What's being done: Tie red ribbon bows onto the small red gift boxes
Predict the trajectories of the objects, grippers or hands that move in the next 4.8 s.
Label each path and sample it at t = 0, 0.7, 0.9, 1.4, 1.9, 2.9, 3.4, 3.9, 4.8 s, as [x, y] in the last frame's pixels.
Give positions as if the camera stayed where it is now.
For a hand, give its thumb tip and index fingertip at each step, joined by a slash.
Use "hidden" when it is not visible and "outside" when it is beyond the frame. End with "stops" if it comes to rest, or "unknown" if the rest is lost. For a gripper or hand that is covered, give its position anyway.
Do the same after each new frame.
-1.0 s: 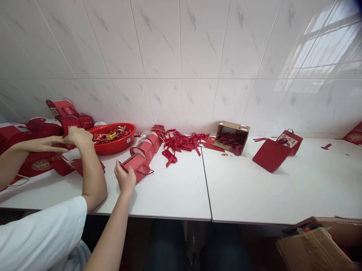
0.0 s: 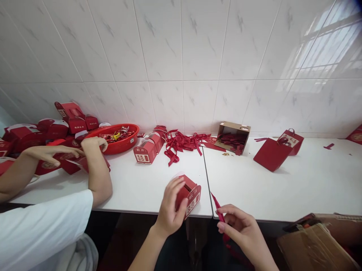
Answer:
small red gift box: [187, 196] [184, 192] [184, 192] [184, 192] [184, 192] [182, 190] [183, 190] [184, 191] [183, 197]
red satin ribbon: [222, 221] [207, 218] [204, 215] [203, 213] [203, 213] [199, 213] [203, 208] [198, 209] [190, 211]
left hand: [184, 198]/[185, 182] [192, 200]/[195, 189] [193, 200]/[196, 188] [192, 201]/[197, 189] [192, 201]/[196, 188] [190, 202]/[195, 191] [191, 202]/[196, 190] [189, 202]/[195, 190] [182, 184]/[172, 173]
right hand: [219, 223]/[217, 213] [206, 206]/[205, 206] [203, 204]/[203, 206] [201, 201]/[201, 203] [201, 199]/[202, 201] [196, 194]/[189, 192] [203, 192]/[200, 193] unknown

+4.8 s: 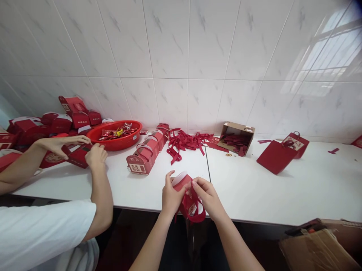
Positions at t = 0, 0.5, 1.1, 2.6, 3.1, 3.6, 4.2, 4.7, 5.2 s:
small red gift box: [188, 196] [192, 204] [194, 205] [195, 206] [195, 204] stops
red satin ribbon: [196, 211] [202, 219] [204, 220] [204, 222] [180, 191] [194, 201] [195, 192] [194, 192] [190, 193]
left hand: [186, 183]/[176, 172] [184, 187]/[186, 180] [186, 190]/[186, 182] [182, 186]/[181, 194] [150, 195]/[150, 199] [185, 187]/[183, 194] [178, 187]/[168, 197] [178, 189]/[171, 200] [176, 192]/[169, 202]
right hand: [192, 181]/[189, 189] [188, 186]/[189, 193] [187, 185]/[186, 193] [185, 187]/[189, 194] [215, 183]/[214, 185] [206, 196]/[209, 205] [218, 192]/[229, 202] [210, 195]/[219, 205] [209, 197]/[215, 208]

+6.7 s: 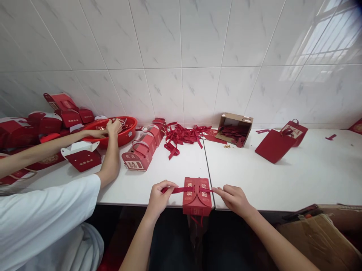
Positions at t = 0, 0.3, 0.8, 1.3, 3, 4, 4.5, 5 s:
red satin ribbon: [192, 190] [194, 187] [195, 189] [196, 189] [199, 182] [200, 181] [200, 180] [198, 179]
left hand: [174, 185]/[177, 188] [173, 183]/[175, 184] [176, 183]/[175, 185] [177, 185]/[176, 187] [186, 205]/[182, 223] [181, 198]/[187, 196] [180, 193]/[178, 187] [165, 185]/[165, 182]
right hand: [220, 191]/[212, 192] [222, 186]/[211, 189] [225, 188]/[218, 195] [226, 191]/[216, 194] [214, 196]/[212, 205] [215, 189]/[208, 193] [214, 189]/[207, 188] [228, 181]/[224, 183]

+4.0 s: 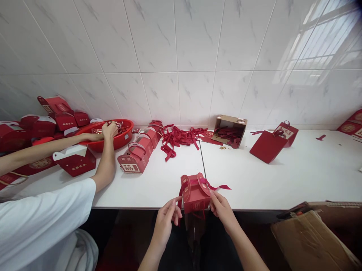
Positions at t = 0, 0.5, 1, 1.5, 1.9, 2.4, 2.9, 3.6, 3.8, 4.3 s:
red satin ribbon: [196, 183] [195, 182] [194, 181] [193, 180] [192, 181] [190, 182] [192, 181] [191, 182] [192, 182] [191, 168]
left hand: [177, 200]/[183, 198] [176, 195]/[174, 189] [161, 187]/[161, 185] [159, 163]/[157, 162] [171, 150]/[169, 151] [167, 143]/[167, 145] [171, 141]/[170, 141] [171, 142]/[173, 143] [182, 147]/[180, 148] [191, 160]/[187, 153]
right hand: [210, 190]/[204, 195] [209, 190]/[203, 189] [222, 182]/[219, 184] [223, 162]/[221, 160] [215, 153]/[212, 153] [216, 146]/[214, 146] [217, 139]/[215, 143] [216, 137]/[212, 142] [205, 140]/[204, 141] [191, 159]/[186, 159]

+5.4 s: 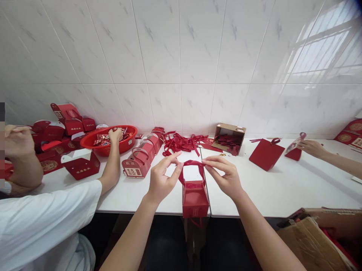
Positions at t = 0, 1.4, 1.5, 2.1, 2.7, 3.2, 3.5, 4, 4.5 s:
red satin ribbon: [192, 163] [192, 191] [192, 191] [194, 192] [194, 196] stops
left hand: [181, 166]/[180, 154] [185, 189]/[184, 184] [185, 189]/[184, 184] [185, 190]/[178, 187] [181, 206]/[178, 208] [188, 195]/[195, 197] [189, 198]/[198, 196] [192, 197]/[199, 201] [181, 194]/[183, 195]
right hand: [208, 167]/[201, 163] [198, 193]/[197, 181] [198, 193]/[197, 181] [205, 190]/[211, 186] [210, 190]/[208, 196] [192, 197]/[190, 201] [196, 199]/[195, 203] [198, 203]/[197, 203] [207, 199]/[207, 200]

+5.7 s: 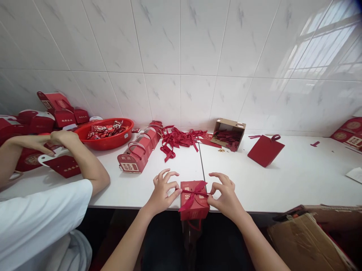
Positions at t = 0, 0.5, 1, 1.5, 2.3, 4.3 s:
small red gift box: [194, 200] [196, 200] [265, 165] stops
red satin ribbon: [193, 193] [271, 157] stops
red satin ribbon: [168, 153] [168, 153] [168, 153] [169, 152] [178, 187] [251, 206]
left hand: [181, 189]/[178, 194] [183, 191]/[183, 188] [166, 183]/[161, 174] [174, 165]/[174, 161] [182, 213]/[184, 208] [129, 173]/[102, 172]
right hand: [213, 195]/[214, 197] [205, 215]/[205, 181] [242, 184]/[261, 177] [238, 190]/[241, 183] [183, 191]/[176, 195] [246, 210]/[241, 215]

